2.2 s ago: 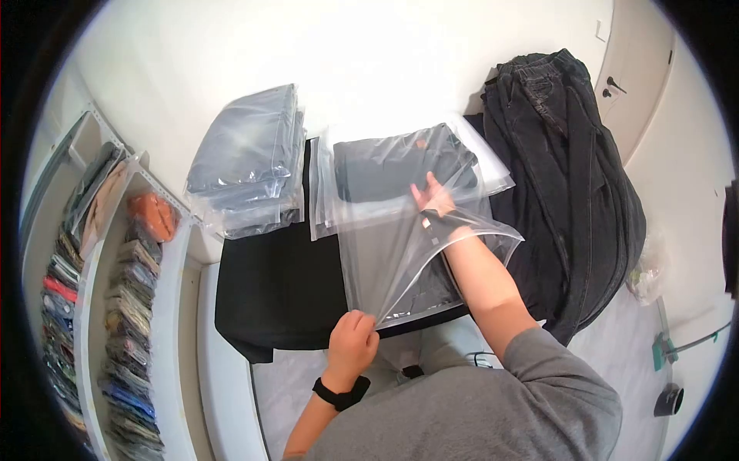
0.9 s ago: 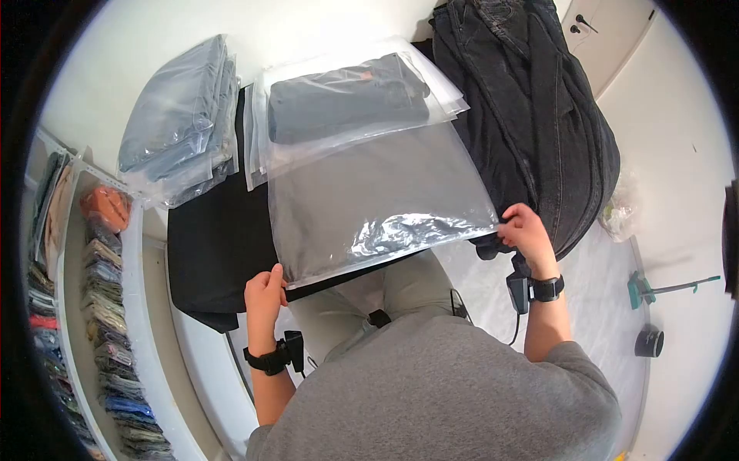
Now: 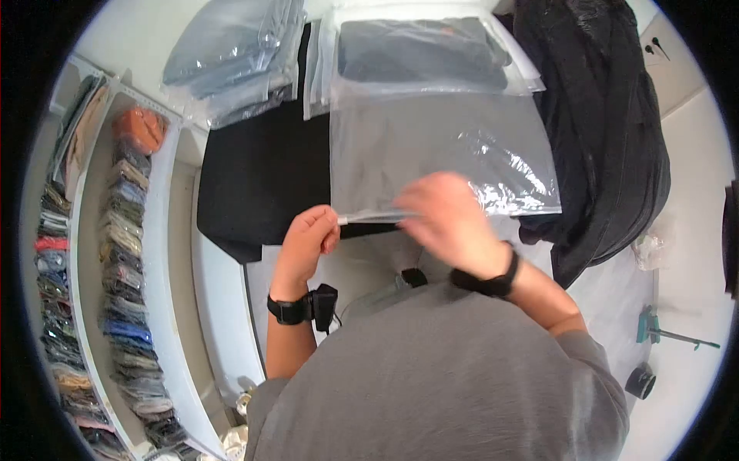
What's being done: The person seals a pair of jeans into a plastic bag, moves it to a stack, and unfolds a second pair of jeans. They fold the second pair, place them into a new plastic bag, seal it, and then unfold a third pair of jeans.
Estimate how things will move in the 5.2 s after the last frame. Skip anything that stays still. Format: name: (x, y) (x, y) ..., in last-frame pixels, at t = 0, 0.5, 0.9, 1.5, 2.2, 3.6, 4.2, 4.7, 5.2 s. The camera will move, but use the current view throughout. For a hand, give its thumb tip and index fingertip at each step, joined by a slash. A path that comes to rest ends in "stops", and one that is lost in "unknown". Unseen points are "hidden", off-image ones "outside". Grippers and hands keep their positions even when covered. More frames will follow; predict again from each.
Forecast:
clear plastic zip bag: (430, 121) (444, 112) (444, 114) (436, 110) (439, 101) (436, 175) (438, 149) (429, 118) (435, 116)
folded dark jeans with tan patch: (421, 54) (421, 54) (421, 54) (420, 51) (429, 45) (430, 132) (434, 111) stops
left hand: (333, 214)/(332, 230) (334, 211)/(329, 231) (325, 218)/(328, 233) (355, 67)/(334, 86) (360, 54)/(350, 66) (325, 223)/(335, 190) (316, 158)/(330, 156) (312, 107)/(318, 123) (291, 121)/(312, 136)
right hand: (413, 223)/(403, 203) (417, 216)/(410, 204) (518, 211)/(521, 187) (493, 61)/(510, 78) (497, 72)/(491, 70) (530, 199)/(530, 173) (547, 176)/(538, 157) (536, 114)/(533, 134) (560, 146)/(540, 145)

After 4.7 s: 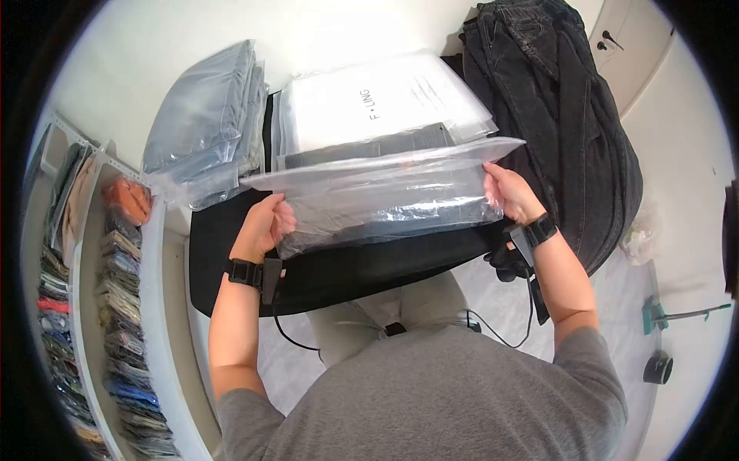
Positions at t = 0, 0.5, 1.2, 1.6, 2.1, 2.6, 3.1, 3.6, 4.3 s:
clear plastic zip bag: (383, 190) (386, 191) (388, 219) (381, 218) (382, 212) (384, 208) (375, 212) (374, 206) (386, 203)
folded dark jeans with tan patch: (381, 184) (381, 184) (386, 222) (379, 221) (379, 212) (381, 207) (371, 212) (369, 201) (385, 201)
left hand: (278, 192)/(285, 207) (260, 210)/(281, 222) (285, 263)/(293, 281) (342, 254)/(327, 215) (373, 262)/(374, 218) (372, 259)/(375, 218) (340, 249)/(353, 205) (347, 244)/(357, 205) (355, 265)/(352, 226)
right hand: (487, 162)/(486, 182) (511, 191)/(493, 193) (507, 210)/(502, 220) (416, 231)/(413, 202) (415, 230)/(405, 201) unknown

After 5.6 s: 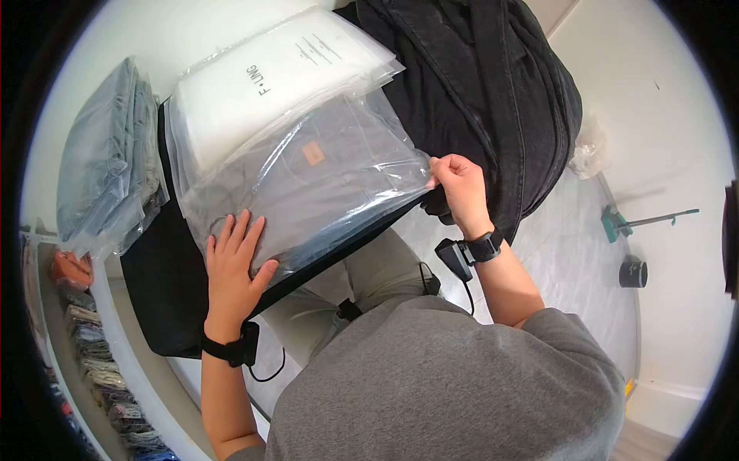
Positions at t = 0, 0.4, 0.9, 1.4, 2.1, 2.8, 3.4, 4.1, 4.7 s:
clear plastic zip bag: (309, 182) (294, 183) (296, 192) (298, 188) (286, 199) (268, 210) (290, 211) (285, 214) (286, 216)
folded dark jeans with tan patch: (309, 184) (297, 185) (291, 196) (295, 191) (287, 202) (272, 222) (293, 221) (284, 212) (285, 214)
left hand: (273, 262)/(258, 222) (270, 264)/(257, 223) (260, 262)/(233, 220) (258, 258)/(233, 219) (250, 297)/(226, 262) (150, 276)/(137, 262) (217, 294)/(196, 277) (196, 285)/(210, 304) (216, 290)/(224, 301)
right hand: (432, 161)/(432, 175) (371, 95)/(376, 94) (285, 113)/(287, 107) (368, 62)/(369, 59) (411, 198)/(391, 152) (397, 159)/(394, 111) (387, 180)/(383, 147) (400, 194)/(402, 179) (387, 195)/(407, 185)

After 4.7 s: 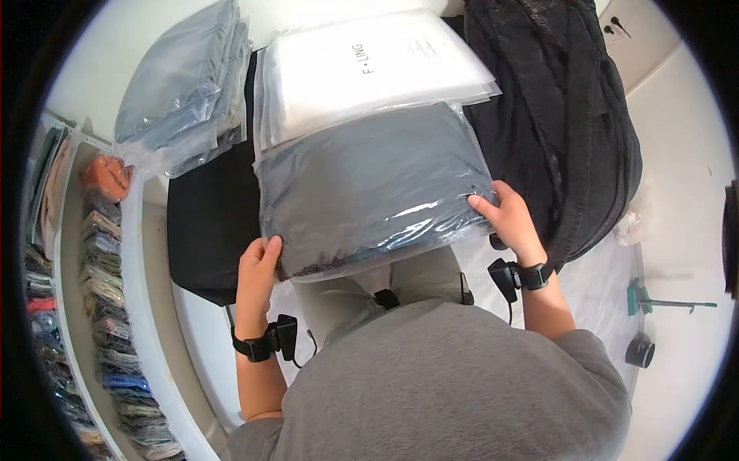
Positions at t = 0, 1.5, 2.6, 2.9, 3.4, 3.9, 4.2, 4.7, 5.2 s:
clear plastic zip bag: (372, 190) (378, 184) (169, 59) (171, 55) (170, 57) (177, 50) stops
folded dark jeans with tan patch: (372, 188) (379, 181) (170, 57) (172, 54) (171, 55) (177, 49) stops
black elastic-waist jeans: (561, 106) (561, 106) (561, 106) (561, 106) (561, 106) (561, 106) (583, 75) (574, 79) (587, 207)
left hand: (274, 239)/(277, 252) (278, 227)/(293, 211) (162, 80)/(153, 92) (154, 82)/(155, 85) (133, 162)/(126, 168) (219, 184)/(227, 205) (226, 187)/(231, 206) (229, 188)/(233, 206) (277, 178)/(284, 197)
right hand: (469, 201)/(484, 198) (509, 180)/(495, 169) (180, 53)/(203, 43) (182, 74)/(207, 42) (188, 95)/(217, 46) (458, 9)/outside (574, 56)/(590, 67) (611, 48)/(611, 53) (640, 192)/(640, 196)

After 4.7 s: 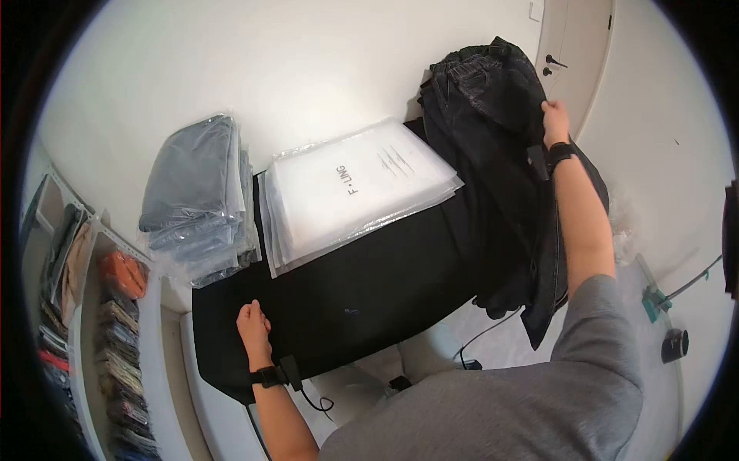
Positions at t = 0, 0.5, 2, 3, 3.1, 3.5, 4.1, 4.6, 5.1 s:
black elastic-waist jeans: (514, 150) (534, 259) (586, 368) (610, 355) (608, 362) (611, 361) (631, 419) (626, 408) (614, 388)
left hand: (253, 298)/(258, 313) (294, 290)/(301, 305) (542, 323)/(554, 299) (598, 267)/(598, 256) (583, 282)/(586, 271) (578, 256)/(580, 246) (636, 356)/(644, 346) (614, 322)/(624, 322) (597, 357)/(607, 354)
right hand: (541, 101)/(543, 104) (570, 226)/(573, 228) (655, 310)/(660, 289) (668, 330)/(675, 316) (659, 343)/(667, 318) (659, 337)/(663, 331) (661, 375)/(648, 357) (621, 353)/(618, 332) (619, 345)/(618, 331)

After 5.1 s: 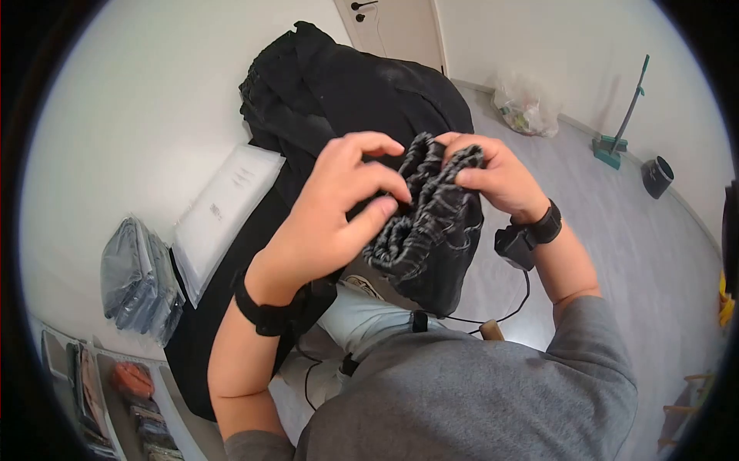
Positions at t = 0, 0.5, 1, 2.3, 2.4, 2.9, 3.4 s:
black elastic-waist jeans: (430, 230) (451, 234) (458, 236) (437, 229) (438, 219) (419, 203) (393, 218)
left hand: (381, 208)/(396, 196) (386, 229)/(407, 208) (446, 244)/(427, 178) (412, 189)/(405, 157) (412, 177)/(404, 143) (396, 153)/(396, 123) (299, 148)/(299, 129)
right hand: (454, 180)/(441, 166) (474, 196)/(467, 176) (471, 210)/(467, 190) (475, 199)/(472, 169) (494, 215)/(490, 193) (456, 267)/(460, 262) (473, 262)/(476, 257)

